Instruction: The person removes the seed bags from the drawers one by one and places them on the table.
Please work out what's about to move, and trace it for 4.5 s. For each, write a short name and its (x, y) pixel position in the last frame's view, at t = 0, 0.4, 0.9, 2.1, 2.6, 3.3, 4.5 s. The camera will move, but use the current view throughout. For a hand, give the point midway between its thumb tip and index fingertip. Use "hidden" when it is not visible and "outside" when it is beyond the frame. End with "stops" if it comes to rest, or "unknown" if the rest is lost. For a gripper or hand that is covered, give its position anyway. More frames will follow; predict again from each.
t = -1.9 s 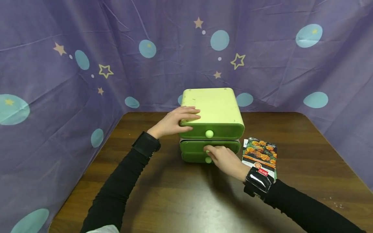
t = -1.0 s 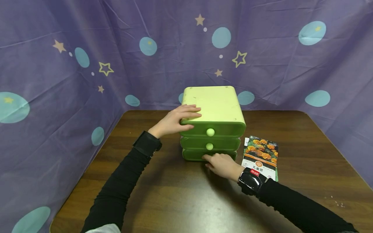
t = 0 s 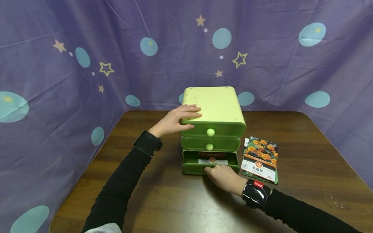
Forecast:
green plastic drawer with round knob: (207, 165) (209, 172) (210, 181) stops
marigold seed bag: (213, 159) (213, 159) (213, 159) (213, 159) (213, 159) (213, 178) (198, 175)
right hand: (212, 176) (215, 185) (217, 199) (214, 216) (214, 176) (223, 163) (216, 168)

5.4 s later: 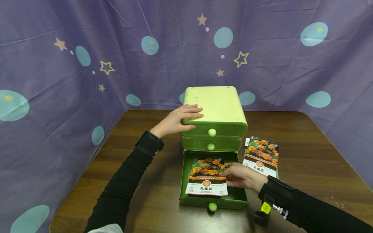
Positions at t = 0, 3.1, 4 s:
marigold seed bag: (207, 177) (264, 154) (264, 158)
right hand: (227, 172) (286, 155) (291, 153)

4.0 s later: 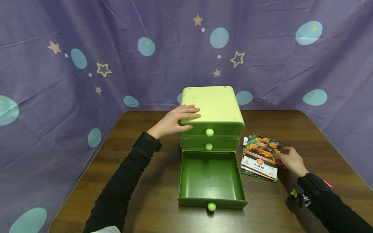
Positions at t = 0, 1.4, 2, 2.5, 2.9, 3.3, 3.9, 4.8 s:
green plastic drawer with round knob: (211, 181) (211, 181) (211, 179) (211, 178) (212, 173) (209, 169) (202, 157) (203, 155)
right hand: (288, 152) (218, 211) (219, 211) (219, 210) (218, 195) (216, 186) (214, 162) (214, 162)

